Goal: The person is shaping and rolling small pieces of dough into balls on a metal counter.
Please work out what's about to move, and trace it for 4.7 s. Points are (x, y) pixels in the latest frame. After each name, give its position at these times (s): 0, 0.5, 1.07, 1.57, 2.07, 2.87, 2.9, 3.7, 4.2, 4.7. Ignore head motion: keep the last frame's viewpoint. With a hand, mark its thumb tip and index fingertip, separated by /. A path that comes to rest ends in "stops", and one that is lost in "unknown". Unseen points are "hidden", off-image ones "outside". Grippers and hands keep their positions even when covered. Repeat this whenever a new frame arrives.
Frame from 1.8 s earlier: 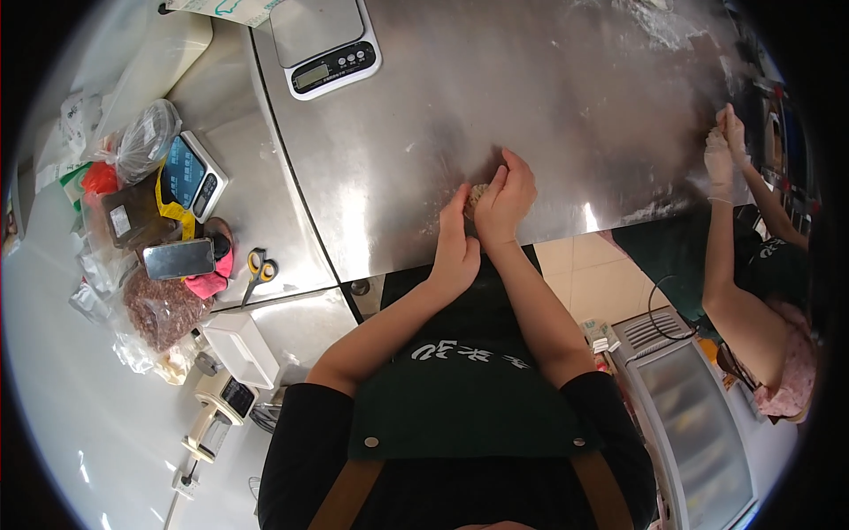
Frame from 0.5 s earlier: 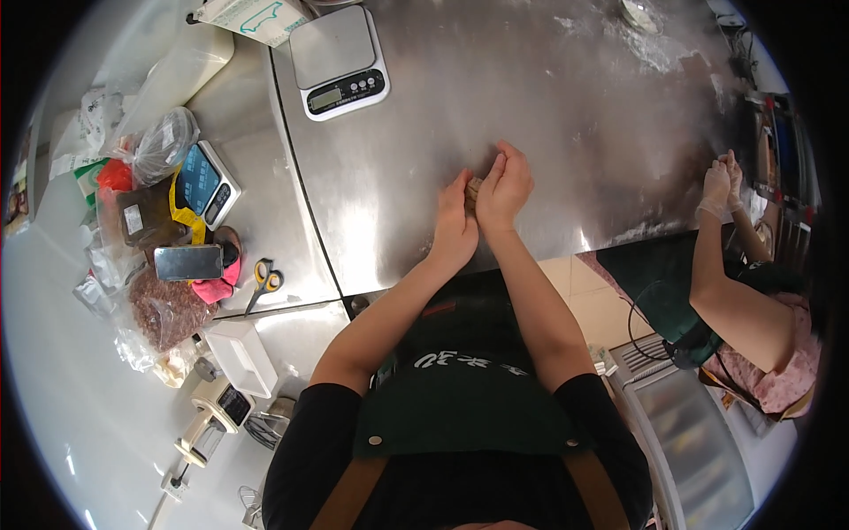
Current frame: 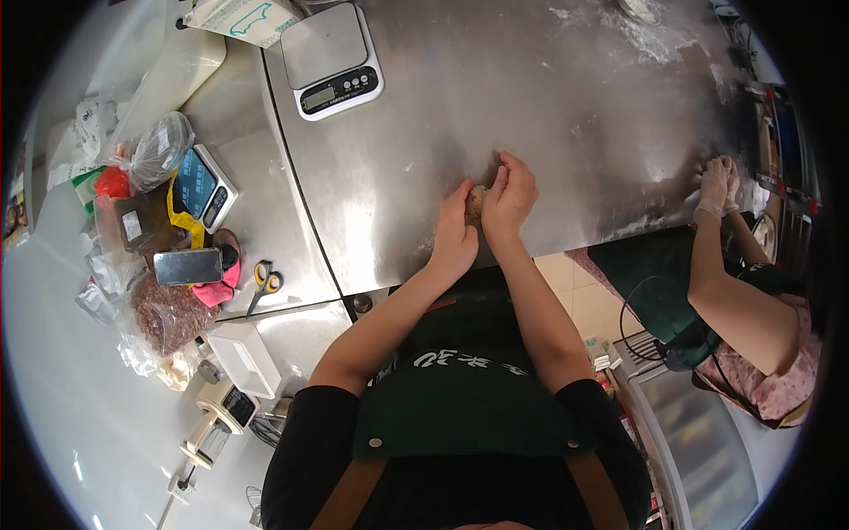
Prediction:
speckled dough ball: (476, 200) (481, 215) (475, 185) (478, 195) (479, 204) (472, 180) (472, 178) (474, 192) (478, 201) (482, 213)
left hand: (462, 227)/(467, 180) (466, 242)/(473, 195) (462, 224)/(455, 174) (465, 232)/(460, 182) (463, 238)/(465, 191) (466, 225)/(457, 178) (466, 225)/(457, 178) (461, 224)/(461, 177) (465, 233)/(468, 183) (470, 247)/(473, 198)
right hand: (503, 168)/(502, 155) (505, 189)/(505, 173) (500, 155)/(500, 141) (503, 170)/(504, 154) (502, 180)/(505, 162) (494, 148)/(498, 133) (496, 148)/(500, 134) (496, 162)/(495, 147) (500, 172)/(499, 158) (504, 184)/(504, 171)

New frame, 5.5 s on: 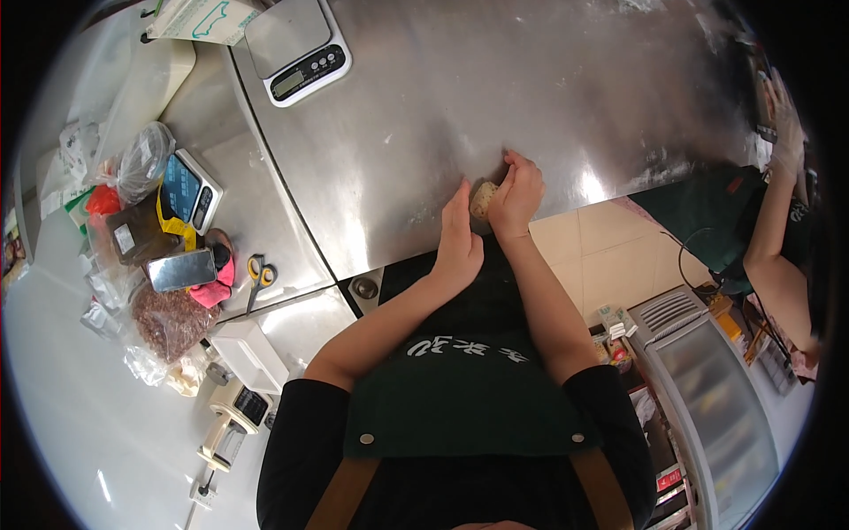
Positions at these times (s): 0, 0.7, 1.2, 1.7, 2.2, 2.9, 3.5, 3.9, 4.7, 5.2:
speckled dough ball: (484, 200) (488, 218) (487, 205) (472, 119) (470, 161) (478, 210) (456, 205) (448, 194) (476, 222) (472, 196)
left hand: (468, 235)/(465, 183) (491, 248)/(474, 203) (491, 221)/(481, 190) (467, 155)/(460, 89) (394, 172)/(458, 96) (348, 220)/(526, 182) (394, 281)/(440, 113) (415, 251)/(456, 111) (391, 233)/(520, 146) (387, 258)/(455, 103)
right hand: (508, 166)/(508, 152) (510, 185)/(511, 169) (512, 196)/(518, 169) (462, 112)/(455, 67) (430, 200)/(419, 94) (446, 224)/(398, 123) (454, 207)/(386, 145) (425, 215)/(404, 116) (444, 243)/(389, 162) (435, 226)/(392, 139)

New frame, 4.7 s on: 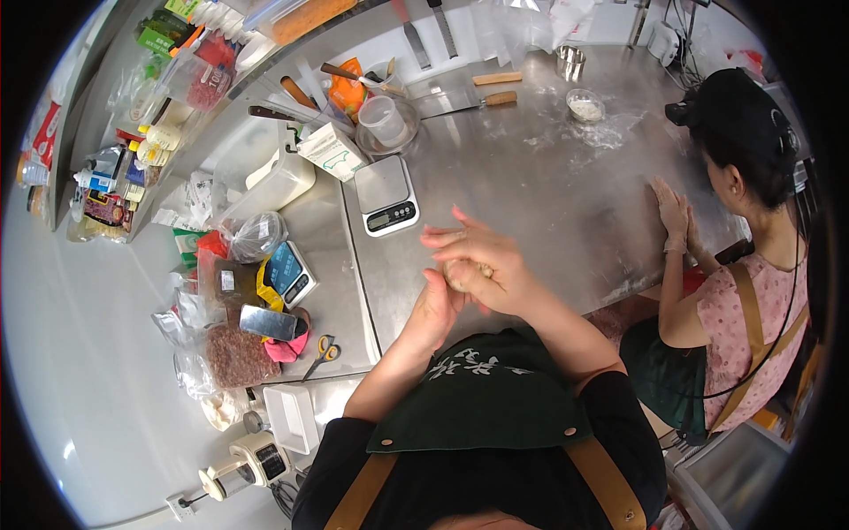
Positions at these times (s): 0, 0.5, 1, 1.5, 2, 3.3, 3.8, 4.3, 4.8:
speckled dough ball: (463, 274) (463, 265) (458, 267) (461, 261) (464, 260) (468, 259) (472, 257) (479, 264) (482, 265)
left hand: (428, 267)/(491, 250) (425, 271)/(463, 232) (420, 269)/(459, 233) (423, 263)/(463, 236) (432, 260)/(478, 238) (433, 265)/(461, 228) (426, 260)/(475, 235) (433, 254)/(491, 249) (429, 246)/(490, 245)
right hand: (449, 281)/(431, 244) (448, 280)/(433, 239) (451, 255)/(434, 230) (444, 265)/(443, 221) (460, 258)/(453, 228) (448, 278)/(435, 226) (468, 245)/(444, 218) (475, 249)/(448, 232) (481, 262)/(467, 227)

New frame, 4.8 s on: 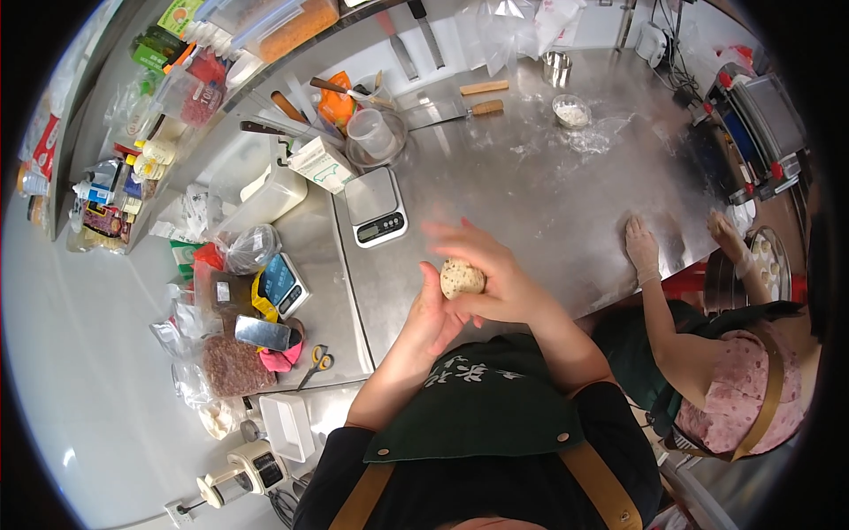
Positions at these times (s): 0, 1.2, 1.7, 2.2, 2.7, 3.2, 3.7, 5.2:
speckled dough ball: (462, 278) (538, 239) (512, 245) (506, 242) (508, 243) (508, 243) (511, 246) (516, 253)
left hand: (409, 260)/(472, 257) (539, 253)/(533, 229) (507, 257)/(497, 220) (501, 248)/(501, 228) (500, 250)/(505, 235) (496, 240)/(500, 228) (509, 254)/(509, 236) (504, 245)/(510, 242)
right hand: (457, 276)/(444, 242) (548, 250)/(550, 235) (523, 256)/(528, 237) unknown

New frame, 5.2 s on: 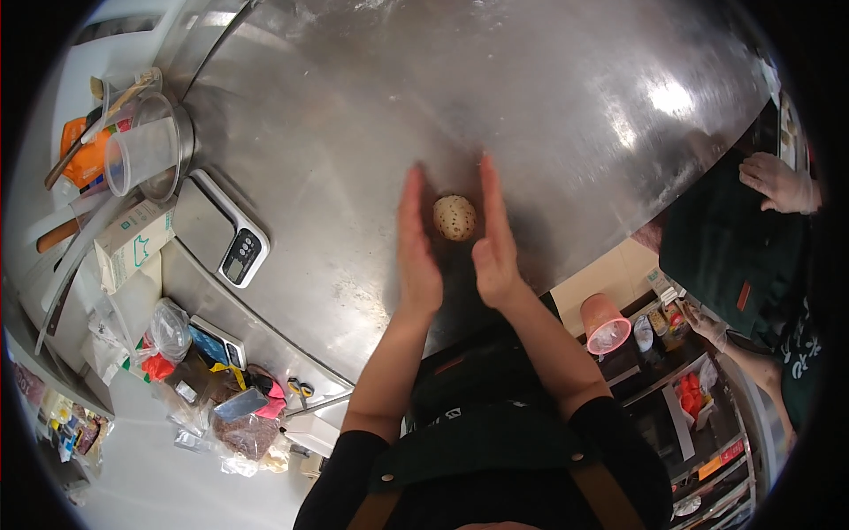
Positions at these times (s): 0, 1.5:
speckled dough ball: (454, 219) (452, 268)
left hand: (423, 218)/(435, 173) (429, 276)/(443, 241)
right hand: (466, 240)/(482, 167) (449, 273)/(467, 225)

